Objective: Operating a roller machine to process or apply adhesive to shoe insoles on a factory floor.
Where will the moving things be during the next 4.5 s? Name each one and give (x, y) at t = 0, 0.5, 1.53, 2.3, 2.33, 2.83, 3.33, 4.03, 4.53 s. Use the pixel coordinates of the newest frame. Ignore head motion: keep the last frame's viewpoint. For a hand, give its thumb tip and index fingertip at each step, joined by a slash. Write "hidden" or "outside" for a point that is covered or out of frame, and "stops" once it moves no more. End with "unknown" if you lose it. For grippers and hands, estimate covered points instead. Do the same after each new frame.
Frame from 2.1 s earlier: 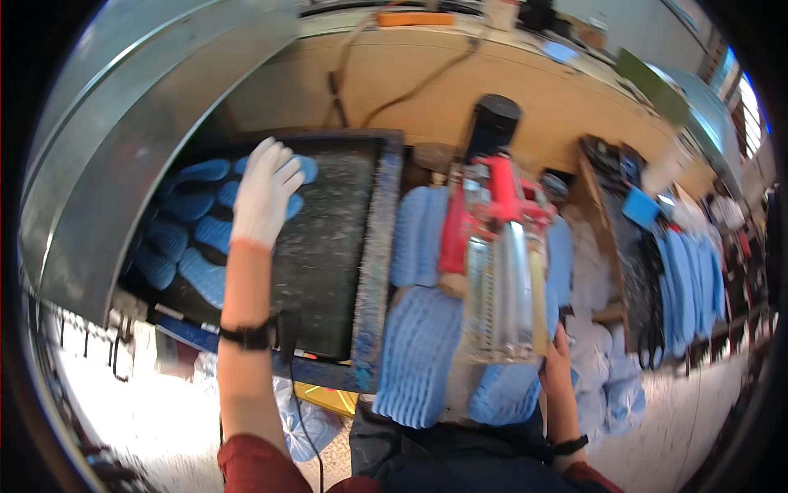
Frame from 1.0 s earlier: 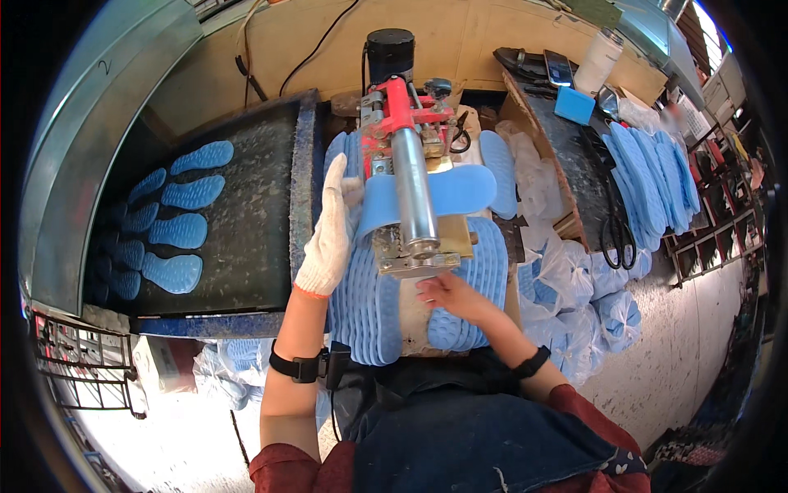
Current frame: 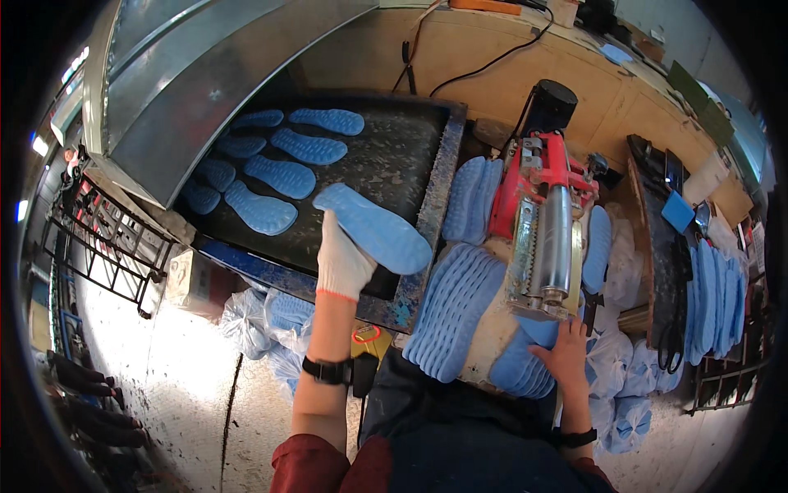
blue insole: (373, 228) (332, 223) stops
blue insole: (539, 325) (605, 301) (544, 253) (414, 236) (405, 222) (363, 186) (351, 180) stops
blue insole: hidden hidden (501, 357) (527, 346) (528, 346) (606, 289) (553, 247) (509, 242) (469, 310)
left hand: (337, 209)/(357, 202) (329, 242)/(325, 225) (480, 232)/(488, 211) (399, 221)/(409, 210) (387, 203)/(397, 193) (339, 156)/(326, 167) (516, 189)/(513, 156) (477, 238)/(490, 218) (445, 255)/(485, 271)
right hand: (548, 341)/(566, 313) (602, 315)/(609, 296) (525, 332)/(542, 309) (559, 315)/(559, 304) (561, 315)/(561, 302) (596, 304)/(602, 287) (589, 290)/(598, 264) (481, 303)/(485, 282) (564, 312)/(566, 299)

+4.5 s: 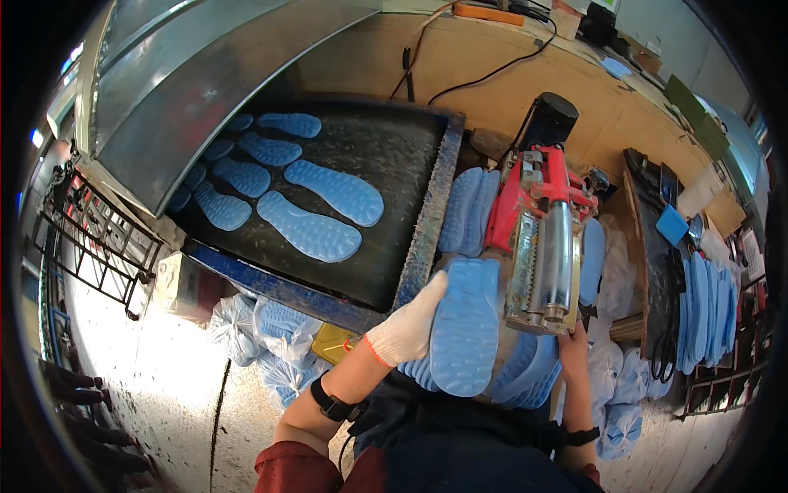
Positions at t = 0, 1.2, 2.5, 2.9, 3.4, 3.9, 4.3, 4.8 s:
blue insole: (467, 324) (302, 148) stops
blue insole: hidden (585, 315) (517, 262) (475, 301) (360, 123) (345, 119) stops
blue insole: hidden hidden (509, 367) (513, 369) (550, 338) (588, 300) (568, 266) (557, 270)
left hand: (444, 269)/(484, 285) (373, 200)/(376, 179) (475, 246)/(494, 236) (450, 291)/(462, 296) (336, 100)/(352, 105) (334, 150)/(366, 149) (458, 255)/(466, 212) (506, 216)/(503, 190)
right hand: (558, 323)/(561, 311) (597, 316)/(602, 300) (528, 342)/(542, 323) (531, 343)/(541, 325) (534, 345)/(543, 326) (582, 324)/(589, 308) (579, 302)/(590, 273) (553, 331)/(554, 323)

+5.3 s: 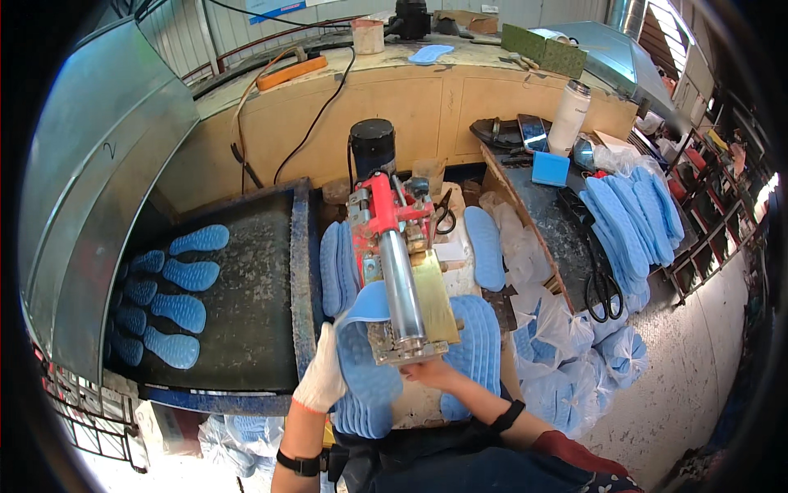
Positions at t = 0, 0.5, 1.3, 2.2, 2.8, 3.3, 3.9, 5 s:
blue insole: (361, 333) (277, 356) (175, 357) stops
blue insole: hidden (387, 367) (437, 275) (363, 334) (274, 330) (226, 308) (183, 315) (183, 315)
blue insole: hidden hidden hidden hidden (471, 372) (487, 277) (449, 276) (363, 373)
left hand: (323, 319)/(366, 316) (231, 348)/(251, 329) (271, 320)/(277, 268) (340, 327)/(362, 309) (230, 322)/(262, 302) (206, 296)/(204, 301) (364, 289)/(357, 251) (310, 348)/(337, 333)
right hand: (398, 367)/(394, 359) (386, 368)/(395, 341) (477, 284)/(453, 259) (464, 348)/(472, 330) (467, 347)/(476, 332) (484, 319)/(484, 305) (489, 303)/(483, 276) (387, 372)/(399, 333)

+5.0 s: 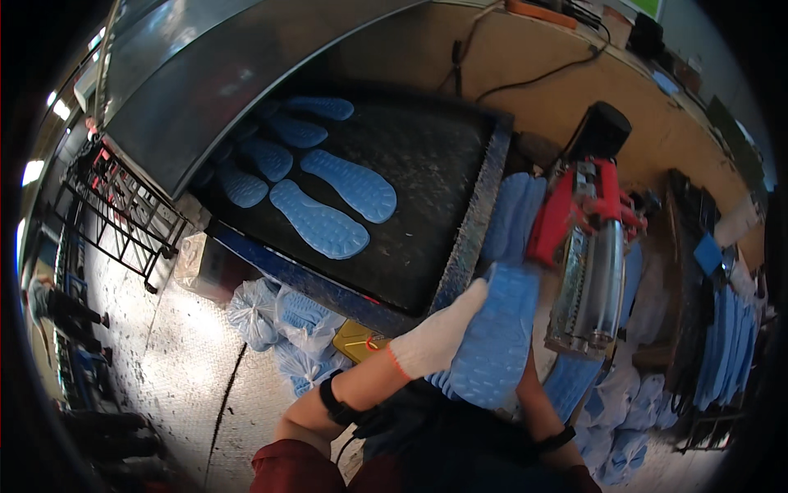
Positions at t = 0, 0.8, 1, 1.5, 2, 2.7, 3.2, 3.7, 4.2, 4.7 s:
blue insole: (496, 335) (381, 148) (328, 138) stops
blue insole: hidden (559, 395) (630, 327) (597, 278) (576, 266) (493, 308) (379, 119) (353, 114) stops
blue insole: hidden hidden hidden hidden (549, 389) (551, 390) (548, 394) (628, 287) (619, 294) (543, 276)
left hand: (480, 285)/(505, 284) (358, 106)/(353, 122) (390, 122)/(381, 115) (597, 207)/(579, 169) (535, 233)/(534, 218) (481, 264)/(510, 266) (365, 104)/(381, 106) (465, 203)/(468, 183) (594, 231)/(576, 186) (526, 247)/(536, 246)
right hand: (489, 341)/(521, 311) (586, 356)/(591, 338) (620, 343)/(632, 324) (624, 317)/(635, 293) (564, 365)/(594, 342) (567, 368)/(579, 352) (567, 369)/(581, 354) (637, 327)/(643, 304) (620, 351)/(625, 341) (496, 325)/(502, 311)

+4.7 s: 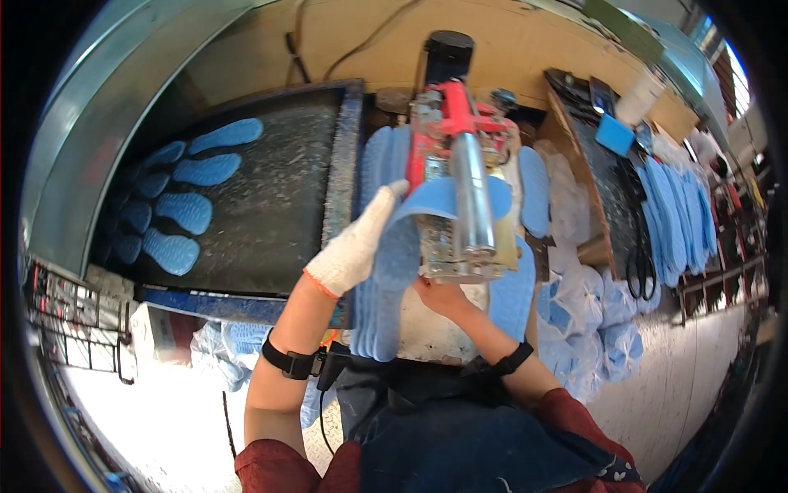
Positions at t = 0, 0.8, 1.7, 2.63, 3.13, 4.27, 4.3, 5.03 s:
blue insole: (416, 216) (269, 245) (177, 249) stops
blue insole: hidden (455, 287) (517, 199) (424, 214) (396, 289) (217, 202) stops
blue insole: hidden hidden hidden (504, 310) (508, 311) (527, 203) (520, 204) (473, 202)
left hand: (379, 195)/(403, 190) (232, 234)/(251, 220) (381, 219)/(364, 167) (386, 212)/(408, 196) (314, 251)/(373, 241) (273, 204)/(271, 178) (288, 206)/(286, 178) (391, 172)/(393, 146)
right hand: (410, 279)/(410, 264) (441, 288)/(458, 258) (554, 220)/(539, 188) (503, 296)/(519, 276) (509, 294)/(513, 282) (548, 237)/(550, 213) (548, 232)/(549, 207) (526, 266)/(521, 261)

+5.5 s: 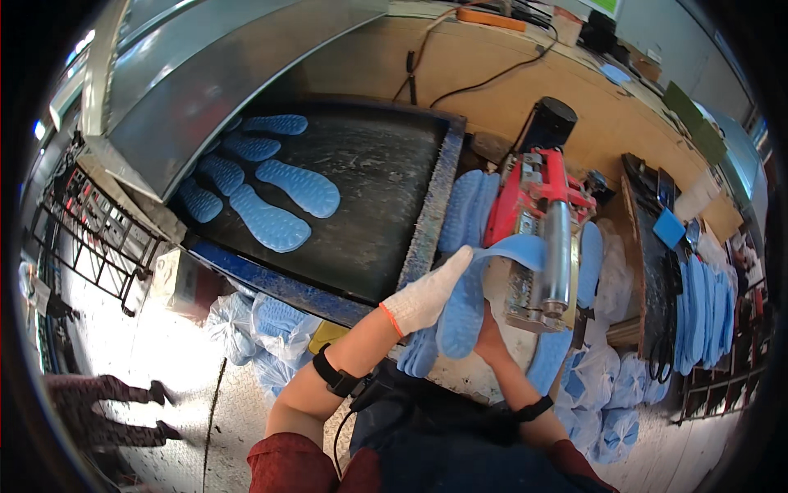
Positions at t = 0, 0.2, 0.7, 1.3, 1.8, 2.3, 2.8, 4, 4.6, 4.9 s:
blue insole: (474, 281) (461, 302) (349, 159) (320, 150) stops
blue insole: hidden hidden (519, 347) (608, 278) (551, 246) (527, 249) (468, 323) (323, 124) stops
blue insole: hidden hidden hidden (550, 355) (550, 355) (543, 355) (540, 370) (581, 271) (557, 261) (501, 253)
left hand: (461, 291)/(472, 249) (446, 292)/(460, 271) (345, 150)/(329, 137) (354, 119)/(352, 116) (540, 197)/(535, 168) (491, 220)/(495, 216) (457, 280)/(487, 291) (495, 213)/(498, 184) (478, 207)/(485, 204) (465, 232)/(488, 237)
right hand: (460, 323)/(473, 295) (448, 321)/(471, 295) (529, 328)/(528, 314) (606, 300)/(613, 278) (587, 300)/(599, 279) (538, 350)/(567, 335) (545, 351)/(571, 334) (587, 296)/(588, 270) (557, 336)/(557, 328) (502, 328)/(498, 322)

